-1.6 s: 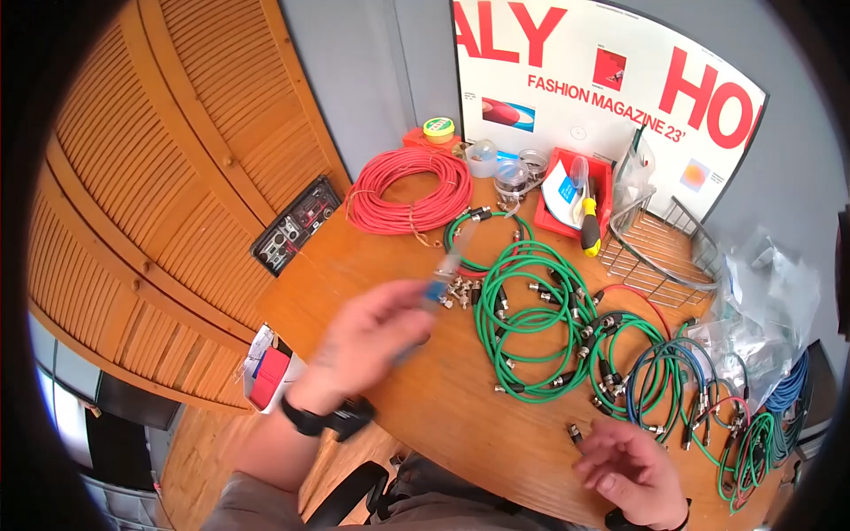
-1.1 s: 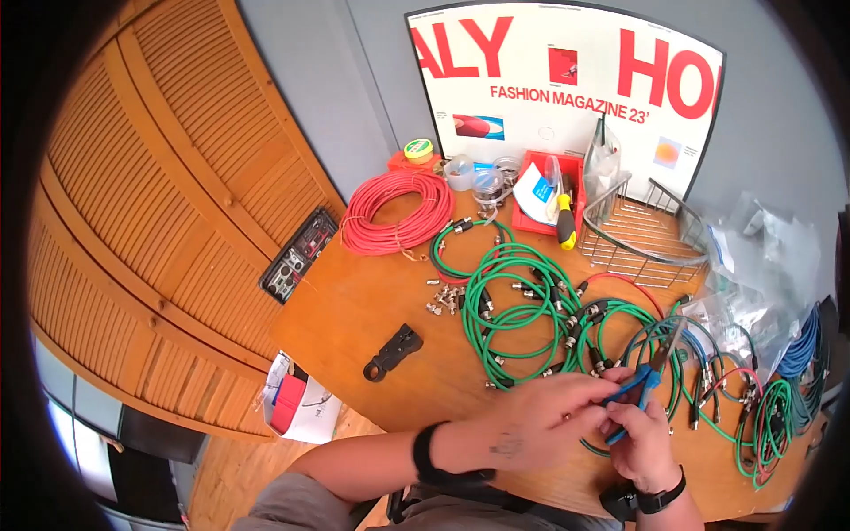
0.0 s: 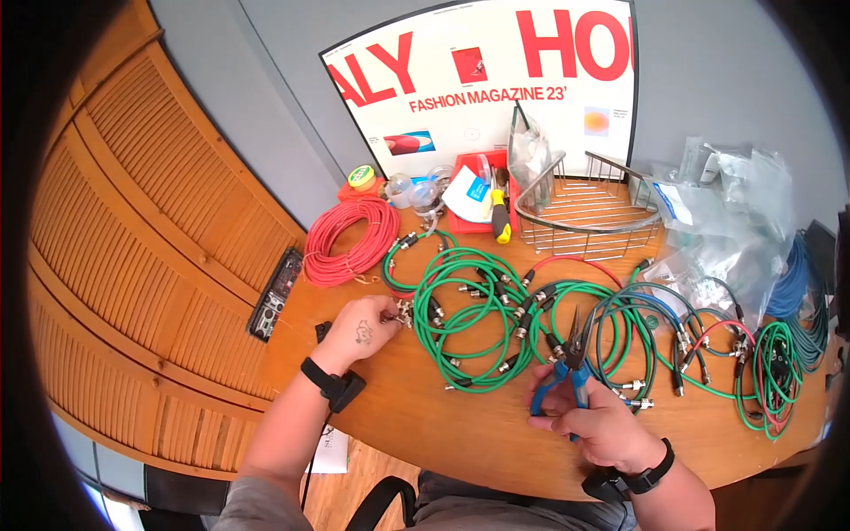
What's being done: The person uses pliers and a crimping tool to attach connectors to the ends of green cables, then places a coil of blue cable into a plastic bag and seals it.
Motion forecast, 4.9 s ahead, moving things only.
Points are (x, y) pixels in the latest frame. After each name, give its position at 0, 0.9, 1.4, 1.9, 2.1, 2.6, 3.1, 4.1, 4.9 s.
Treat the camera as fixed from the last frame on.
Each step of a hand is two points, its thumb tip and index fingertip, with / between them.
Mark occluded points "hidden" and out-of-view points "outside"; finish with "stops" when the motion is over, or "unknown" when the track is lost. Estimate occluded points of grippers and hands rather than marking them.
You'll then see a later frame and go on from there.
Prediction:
blue-handled needle-nose pliers: (571, 370) (630, 341) (614, 361) (603, 366) (601, 368) stops
small silver BNC connector: (402, 312) (580, 300) (557, 344) stops
left hand: (396, 324)/(393, 314) (568, 320)/(565, 288) (542, 368)/(540, 340) (549, 376)/(547, 348) (552, 377)/(549, 351) (558, 367)/(550, 340) (553, 356)/(555, 358) (554, 354)/(555, 369) (551, 345)/(555, 364)
right hand: (556, 424)/(539, 375) (614, 374)/(612, 330) (606, 389)/(600, 325) (612, 387)/(604, 319) (609, 387)/(599, 326) (602, 387)/(600, 353) stops

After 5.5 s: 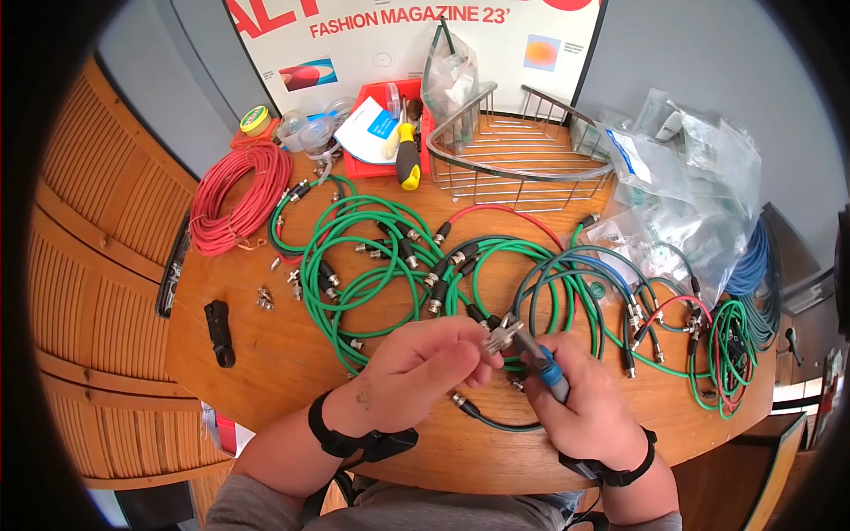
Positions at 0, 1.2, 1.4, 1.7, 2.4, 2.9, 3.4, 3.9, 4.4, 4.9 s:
blue-handled needle-nose pliers: (542, 362) (502, 386) (510, 393) (510, 390) (514, 397) (512, 401) (512, 399) (514, 407) stops
small silver BNC connector: (499, 339) (574, 342) (578, 357) (578, 358) (579, 363) (580, 366) (584, 366) (584, 383) (585, 394) (585, 392)
left hand: (474, 350)/(495, 352) (511, 431)/(501, 401) (524, 437)/(509, 407) (526, 436)/(508, 404) (527, 441)/(508, 407) (526, 443)/(509, 407) (524, 441)/(508, 406) (522, 451)/(505, 412) (525, 450)/(501, 416) (525, 451)/(496, 419)
right hand: (536, 389)/(535, 358) (584, 359)/(573, 335) (595, 355)/(560, 377) (582, 361)/(567, 360) (599, 360)/(564, 372) (589, 368)/(566, 372) (589, 378)/(568, 354) (613, 371)/(569, 407) (614, 360)/(580, 428) (621, 383)/(565, 404)

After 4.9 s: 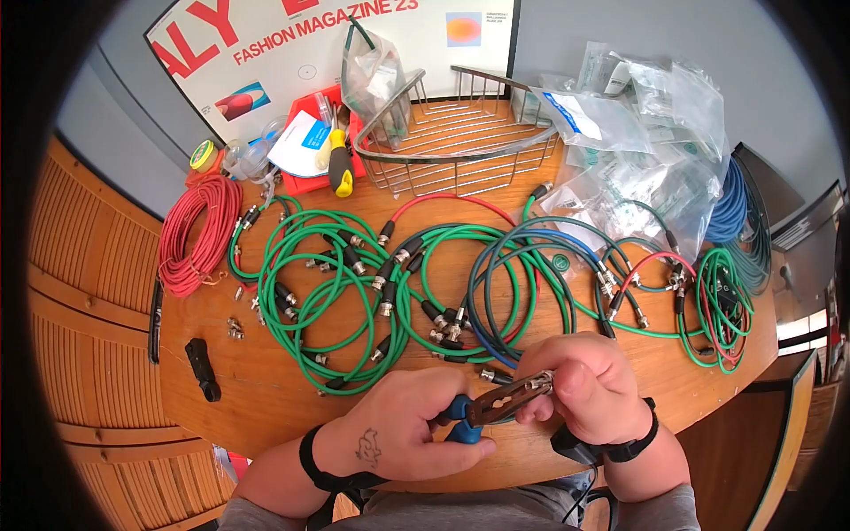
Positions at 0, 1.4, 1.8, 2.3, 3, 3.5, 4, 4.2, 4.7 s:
small silver BNC connector: (543, 382) (546, 399) (544, 385) (543, 386) (546, 395) (540, 399) (540, 403) (544, 396) (544, 394)
right hand: (572, 374)/(523, 398) (556, 395)/(529, 404) (534, 402)/(529, 379) (530, 407)/(527, 381) (555, 403)/(530, 402) (542, 425)/(531, 408) (572, 377)/(547, 435) (561, 383)/(533, 403) (546, 393)/(526, 397)

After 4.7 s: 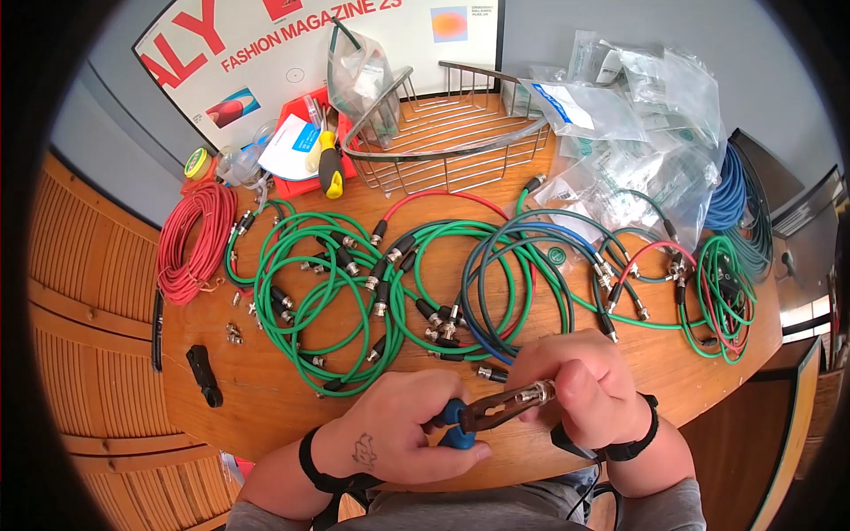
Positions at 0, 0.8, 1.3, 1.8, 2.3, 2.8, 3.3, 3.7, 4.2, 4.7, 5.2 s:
blue-handled needle-nose pliers: (467, 418) (477, 404) (291, 328) (253, 386) (258, 379) stops
small silver BNC connector: (539, 392) (574, 356) (548, 312) (528, 355) (519, 358) (513, 355) (550, 293) (526, 330) (535, 348) (534, 404) (535, 415)
black cable stripping and crimping tool: (205, 376) (205, 376) (205, 376) (205, 376) (196, 372) (209, 357) (429, 299) (461, 341) (467, 357) (469, 395) (477, 411)
left hand: (484, 455)/(453, 422) (484, 447)/(465, 412) (304, 349)/(300, 352) (261, 400)/(242, 388) (209, 387)/(188, 387) (189, 380)/(216, 362) (401, 335)/(469, 303) (427, 344)/(489, 366) (440, 378)/(492, 380) (471, 431)/(478, 371) (466, 423)/(486, 367)
right hand: (539, 391)/(520, 395) (601, 314)/(565, 384) (578, 311)/(544, 317) (551, 352)/(527, 356) (541, 354)/(522, 359) (538, 351)/(510, 360) (560, 299)/(531, 327) (520, 349)/(526, 341) (518, 379)/(546, 355) (518, 427)/(538, 387) (516, 446)/(529, 413)

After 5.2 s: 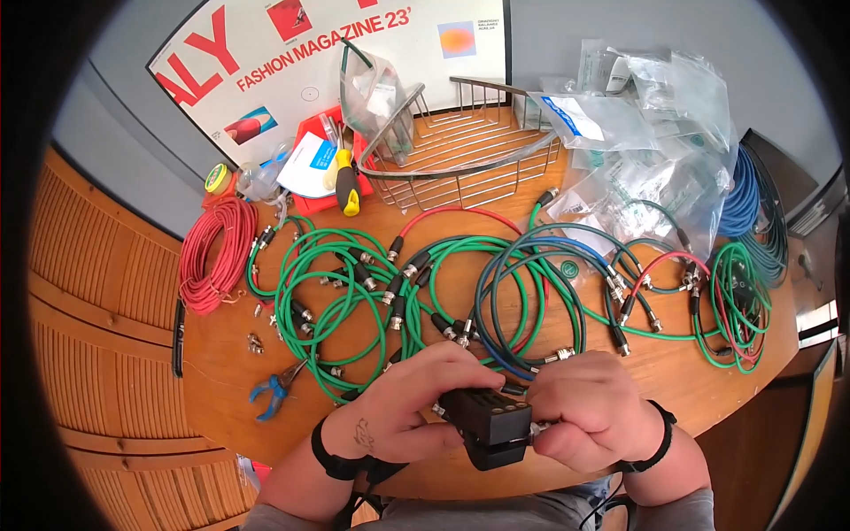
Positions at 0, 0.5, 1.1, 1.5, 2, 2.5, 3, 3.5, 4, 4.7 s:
small silver BNC connector: (537, 427) (538, 428) (541, 434) (541, 422) (540, 405) (521, 324) (525, 331) (516, 345) (515, 354) (514, 384)
black cable stripping and crimping tool: (485, 422) (486, 423) (491, 428) (485, 419) (487, 407) (479, 359) (484, 357) (482, 376) (484, 381) (476, 398)
left hand: (472, 433)/(492, 380) (471, 437)/(495, 375) (477, 436)/(494, 382) (469, 436)/(493, 371) (475, 431)/(491, 363) (482, 377)/(498, 373) (490, 383)/(505, 378) (494, 412)/(504, 411) (505, 427)/(507, 424) (484, 447)/(489, 459)
right hand: (517, 457)/(531, 426) (523, 448)/(529, 417) (528, 447)/(533, 427) (523, 443)/(527, 421) (534, 407)/(533, 398) (528, 335)/(524, 335) (536, 322)/(523, 364) (525, 335)/(518, 374) (523, 343)/(515, 380) (509, 402)/(534, 386)

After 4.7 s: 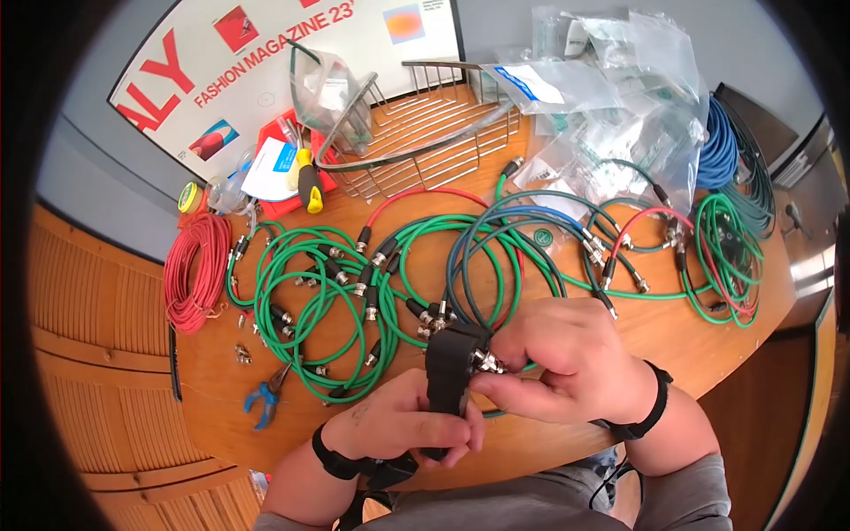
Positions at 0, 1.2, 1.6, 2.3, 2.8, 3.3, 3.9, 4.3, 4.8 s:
small silver BNC connector: (487, 362) (499, 369) (488, 387) (489, 390) (491, 387) (494, 387) (501, 365) (506, 356) (500, 321)
black cable stripping and crimping tool: (449, 381) (460, 368) (453, 382) (458, 389) (457, 385) (459, 386) (462, 369) (469, 360) (437, 329)
left hand: (465, 431)/(475, 444) (479, 425)/(489, 368) (460, 394)/(459, 341) (468, 401)/(461, 350) (465, 395)/(459, 346) (466, 394)/(460, 345) (463, 391)/(460, 338) (467, 391)/(464, 335) (449, 373)/(460, 367)
right hand: (485, 382)/(510, 362) (493, 392)/(506, 371) (479, 402)/(474, 373) (481, 405)/(483, 386) (481, 399)/(481, 382) (486, 394)/(485, 389) (488, 377)/(490, 371) (497, 350)/(495, 372) (507, 332)/(492, 336)

